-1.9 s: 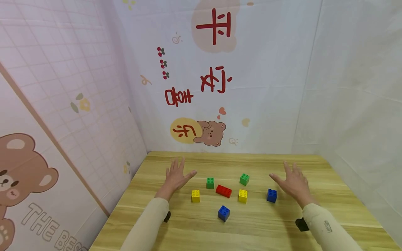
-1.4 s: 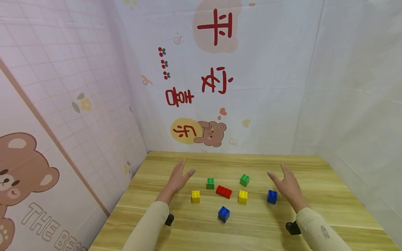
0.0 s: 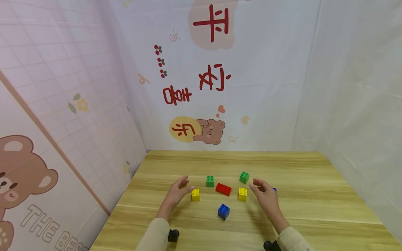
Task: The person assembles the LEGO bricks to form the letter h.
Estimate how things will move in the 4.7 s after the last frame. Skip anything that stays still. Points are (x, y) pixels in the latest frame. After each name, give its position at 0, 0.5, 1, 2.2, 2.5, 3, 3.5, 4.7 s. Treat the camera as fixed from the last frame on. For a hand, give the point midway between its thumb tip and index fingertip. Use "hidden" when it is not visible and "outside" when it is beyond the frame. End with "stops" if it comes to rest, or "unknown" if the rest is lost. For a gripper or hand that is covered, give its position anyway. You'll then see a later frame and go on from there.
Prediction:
yellow square brick: (195, 195) (195, 195) (195, 195) (195, 194) (196, 194) (195, 194) (195, 194) (211, 191)
blue square brick: (224, 211) (224, 211) (224, 211) (223, 211) (224, 210) (222, 207) (217, 203) (217, 203)
left hand: (190, 183) (191, 189) (192, 193) (194, 195) (194, 196) (194, 196) (194, 195) (210, 192)
right hand: (253, 183) (243, 193) (236, 199) (225, 213) (225, 214) (223, 209) (218, 205) (218, 204)

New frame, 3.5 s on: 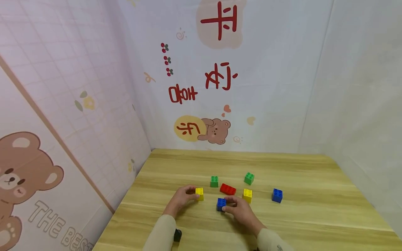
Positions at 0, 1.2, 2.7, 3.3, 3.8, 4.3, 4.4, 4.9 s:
yellow square brick: (199, 194) (215, 192) (221, 198) stops
left hand: (198, 195) (215, 193) (221, 199) stops

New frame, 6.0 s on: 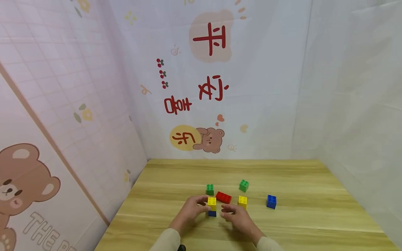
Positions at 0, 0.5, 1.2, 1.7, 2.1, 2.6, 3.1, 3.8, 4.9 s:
yellow square brick: (212, 204) (200, 199) (196, 199) stops
blue square brick: (212, 213) (201, 209) (197, 208) stops
blue square brick: (271, 202) (271, 202) (271, 202) (271, 202) (271, 202) (271, 202) (271, 202) (270, 200) (247, 194)
left hand: (211, 205) (199, 202) (195, 186) (208, 174) (222, 177) (236, 199) (241, 202) (242, 203) (245, 205)
right hand: (222, 212) (228, 202) (253, 186) (264, 184) (271, 184) (279, 192) (277, 196) (273, 201) (249, 195)

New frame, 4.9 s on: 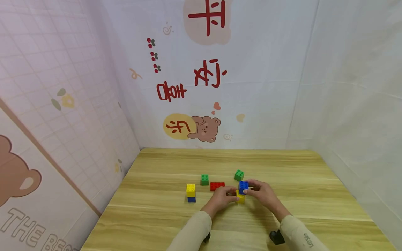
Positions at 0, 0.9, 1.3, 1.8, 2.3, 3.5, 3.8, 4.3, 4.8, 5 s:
left hand: (240, 197) (241, 199) (241, 198) (241, 199) (237, 192) (191, 168) (185, 177) (187, 188) (189, 192) (189, 192)
right hand: (245, 187) (243, 193) (243, 194) (242, 194) (245, 187) (215, 180) (217, 184) (217, 187) (218, 191) (219, 193)

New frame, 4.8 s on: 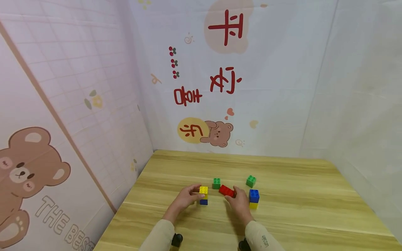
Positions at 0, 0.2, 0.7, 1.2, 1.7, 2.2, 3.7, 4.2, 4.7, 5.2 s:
yellow square brick: (203, 192) (203, 192) (204, 192) (204, 192) (208, 191) (218, 192) (239, 196) (240, 197) stops
blue square brick: (203, 202) (203, 202) (203, 202) (204, 202) (209, 201) (218, 201) (238, 206) stops
long red brick: (227, 191) (228, 192) (227, 192) (226, 191) (230, 180) (244, 170) (250, 185) (248, 189) stops
left hand: (203, 192) (202, 192) (202, 192) (203, 193) (208, 192) (218, 192) (240, 197) (239, 197) (241, 191) (242, 192)
right hand: (231, 193) (231, 195) (230, 198) (229, 197) (233, 186) (248, 176) (256, 189) (254, 192) (251, 194) (254, 195)

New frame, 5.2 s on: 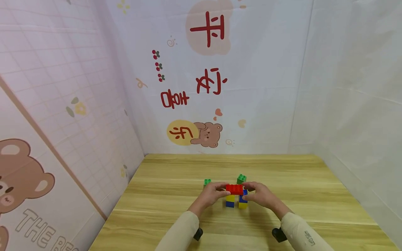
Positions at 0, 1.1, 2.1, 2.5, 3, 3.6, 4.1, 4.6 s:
left hand: (231, 191) (231, 193) (230, 192) (230, 191) (229, 191) (230, 191) (224, 191) (211, 179)

